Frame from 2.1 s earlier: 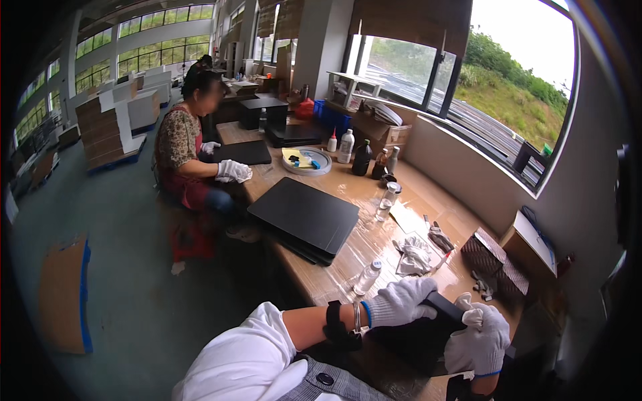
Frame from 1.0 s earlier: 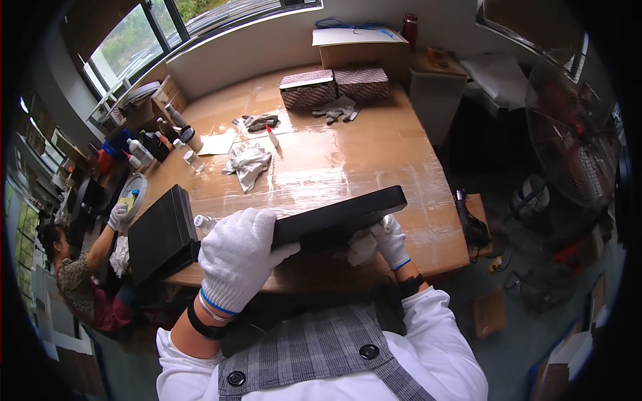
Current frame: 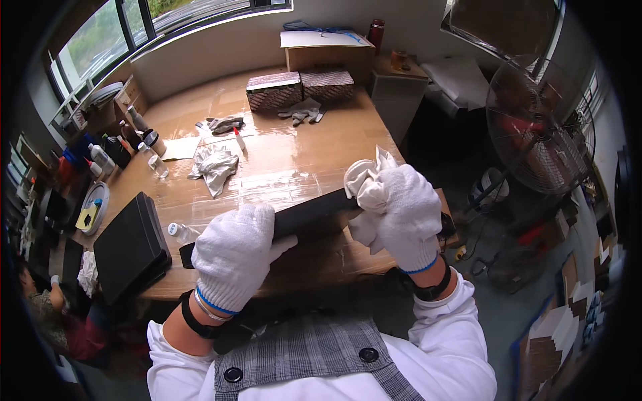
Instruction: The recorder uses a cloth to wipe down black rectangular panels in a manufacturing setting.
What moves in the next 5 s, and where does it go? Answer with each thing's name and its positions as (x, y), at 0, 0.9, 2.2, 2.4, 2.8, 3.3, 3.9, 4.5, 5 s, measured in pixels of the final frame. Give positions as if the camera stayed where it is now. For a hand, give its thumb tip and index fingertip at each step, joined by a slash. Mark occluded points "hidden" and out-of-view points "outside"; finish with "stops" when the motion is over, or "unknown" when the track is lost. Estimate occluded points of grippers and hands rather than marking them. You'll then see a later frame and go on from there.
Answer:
black rectangular panel: (306, 221) (307, 231) (295, 229) (295, 228) (295, 227) (295, 226) (283, 222) (257, 221) (316, 189)
white wiping cloth: (368, 190) (402, 221) (366, 235) (376, 229) (370, 231) (351, 234) (363, 198) (336, 185) (200, 238)
left hand: (287, 240)/(263, 222) (291, 252)/(268, 236) (295, 246)/(272, 233) (294, 245)/(270, 231) (294, 244)/(271, 228) (294, 242)/(271, 228) (256, 240)/(237, 212) (230, 242)/(215, 223) (236, 243)/(228, 223)
right hand: (351, 219)/(358, 195) (394, 199)/(400, 198) (331, 202)/(361, 206) (344, 205)/(373, 211) (336, 201)/(366, 207) (337, 204)/(358, 208) (359, 195)/(358, 177) (354, 174)/(364, 150) (213, 235)/(204, 211)

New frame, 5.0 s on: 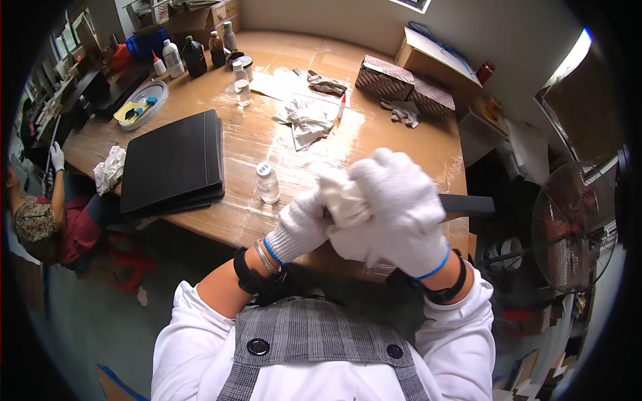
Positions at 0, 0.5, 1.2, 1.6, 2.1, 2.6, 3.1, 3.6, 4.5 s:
black rectangular panel: (447, 206) (386, 232) (391, 243) (390, 246) (392, 240) (496, 233) (400, 243) (403, 245) (495, 232)
white wiping cloth: (346, 206) (428, 219) (425, 233) stops
left hand: (344, 216)/(343, 192) (326, 246)/(342, 234) (334, 265)/(361, 261) (333, 267)/(357, 262) (345, 263)/(367, 257) (366, 263)/(395, 251) (359, 262)/(388, 252) (362, 261)/(390, 253) (374, 258)/(403, 252)
right hand: (360, 208)/(373, 183) (418, 236)/(439, 209) (408, 257)/(434, 224) (408, 257)/(437, 226) (408, 248)/(436, 223) (414, 238)/(437, 222) (416, 239)/(434, 224) (418, 237)/(437, 211) (403, 244)/(437, 214)

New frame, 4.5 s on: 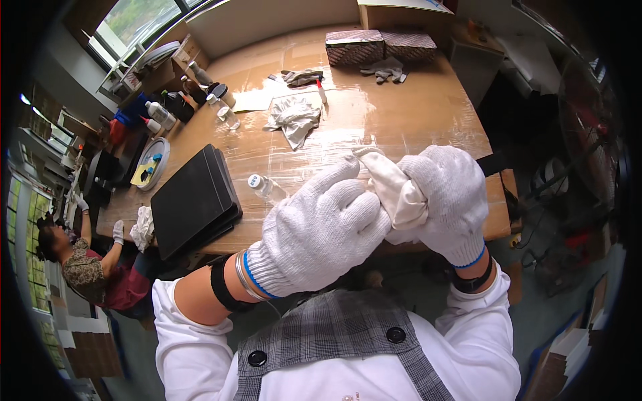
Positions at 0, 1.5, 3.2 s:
black rectangular panel: (490, 164) (362, 237) (420, 198)
white wiping cloth: (396, 192) (376, 239) (477, 262)
left hand: (350, 236)/(378, 222) (351, 252)/(342, 221) (348, 230)/(335, 201)
right hand: (383, 212)/(402, 168) (383, 267)/(369, 237) (507, 228)/(493, 221)

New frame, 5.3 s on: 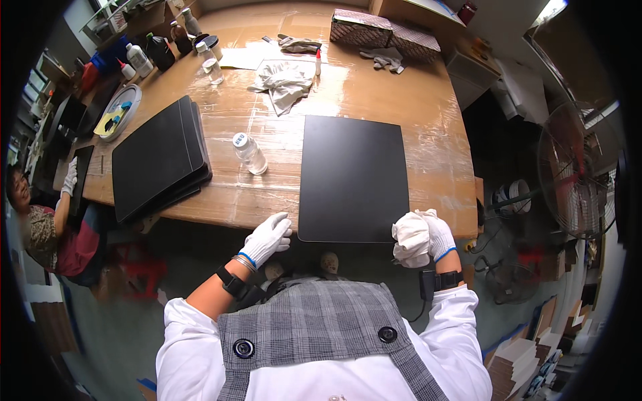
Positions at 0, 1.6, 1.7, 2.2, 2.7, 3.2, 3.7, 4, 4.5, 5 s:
black rectangular panel: (354, 178) (353, 186) (352, 186) (351, 182) (348, 194) (347, 189) (352, 186) (357, 192) (355, 191) (352, 191)
white wiping cloth: (410, 239) (391, 194) (362, 191) (297, 169) (343, 181) (363, 190) (368, 210) (397, 147) (400, 186) (398, 209)
left hand: (287, 220)/(287, 217) (300, 186)/(285, 170) (300, 192)/(290, 177) (290, 197)/(285, 182) (293, 185)/(277, 169) (297, 173)/(283, 155) (299, 171)/(286, 153) stops
right hand: (408, 220)/(401, 228) (401, 181)/(417, 174) (360, 192)/(379, 174) (294, 167)/(293, 156) (345, 188)/(342, 171) (370, 200)/(371, 179) (374, 218)/(371, 194) (406, 142)/(407, 141) (406, 186)/(409, 184) (404, 210)/(409, 207)

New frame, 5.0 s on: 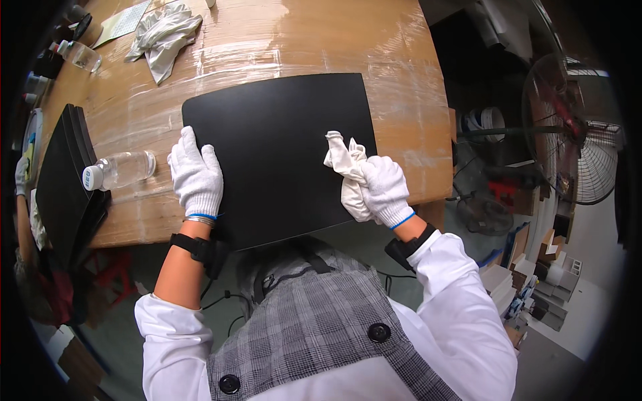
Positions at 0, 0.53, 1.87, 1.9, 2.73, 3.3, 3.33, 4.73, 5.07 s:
black rectangular panel: (281, 158) (286, 158) (287, 157) (285, 158) (283, 161) (286, 159) (284, 158) (263, 163) (267, 163)
white wiping cloth: (349, 173) (336, 107) (416, 200) (423, 200) (349, 106) (348, 84) (345, 83) (204, 211) (337, 190)
left hand: (207, 147)/(186, 128) (209, 144)/(189, 124) (206, 138)/(190, 121) (205, 139)/(188, 122) (211, 146)/(196, 125) (214, 147)/(197, 125) (214, 147)/(197, 125) (208, 247)/(214, 236) (224, 241)/(238, 240)
right hand: (358, 175)/(364, 171) (355, 105)/(359, 103) (423, 198)/(428, 196) (434, 200)/(438, 199) (346, 105)/(359, 89) (350, 80)/(362, 73) (348, 87)/(360, 79) (230, 210)/(212, 193) (323, 191)/(334, 169)

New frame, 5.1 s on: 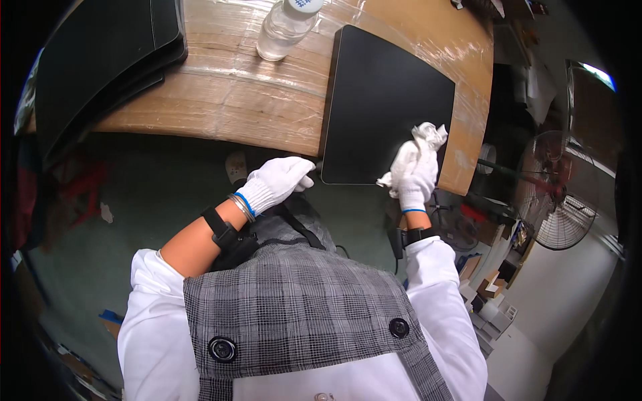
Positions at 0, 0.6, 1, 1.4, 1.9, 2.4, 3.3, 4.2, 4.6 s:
white wiping cloth: (413, 155) (411, 151) (434, 95) (411, 97) (347, 108) (392, 93) (445, 102) (326, 123) (360, 84)
left hand: (306, 165)/(309, 169) (332, 170)/(315, 181) (337, 179)/(316, 181) (337, 177)/(318, 181) (333, 176)/(314, 184) (341, 180)/(318, 188) (339, 178)/(318, 185) (322, 174)/(310, 179) (307, 165)/(308, 164)
right hand: (402, 152)/(415, 139) (410, 144)/(423, 144) (429, 66)/(431, 69) (412, 72)/(413, 68) (354, 95)/(356, 81) (395, 60)/(396, 53) (451, 85)/(460, 89) (343, 129)/(355, 124) (361, 93)/(370, 88)

